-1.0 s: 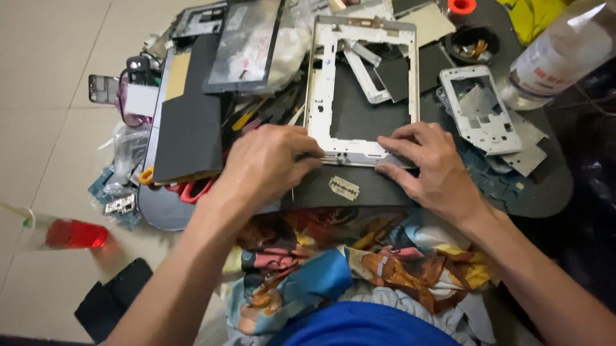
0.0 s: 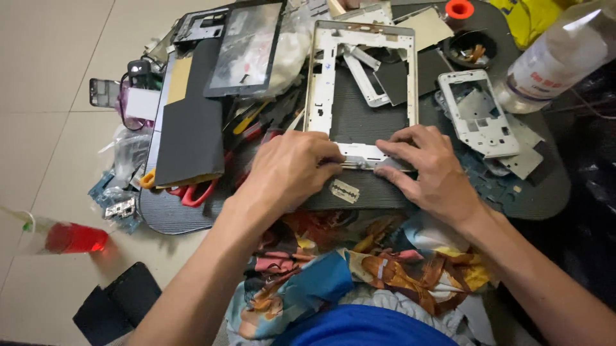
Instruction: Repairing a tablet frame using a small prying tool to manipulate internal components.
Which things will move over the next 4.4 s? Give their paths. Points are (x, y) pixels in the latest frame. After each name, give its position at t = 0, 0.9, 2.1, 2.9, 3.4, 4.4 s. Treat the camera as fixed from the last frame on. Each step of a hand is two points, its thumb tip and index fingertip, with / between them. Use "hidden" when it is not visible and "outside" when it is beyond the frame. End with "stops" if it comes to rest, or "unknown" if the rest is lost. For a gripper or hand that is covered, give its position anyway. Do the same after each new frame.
small metal prying tool: (346, 163) (317, 160) (359, 166) (349, 165) (334, 163) (366, 166)
left hand: (332, 168)/(339, 166) (301, 165)/(301, 162) (343, 169)/(350, 168) (335, 169)/(338, 166) (321, 169)/(325, 167) (346, 164)/(351, 164)
right hand: (379, 170)/(376, 145) (381, 168)/(376, 143) (378, 171)/(375, 147) (380, 171)/(377, 146) (395, 166)/(398, 135) (396, 171)/(392, 145)

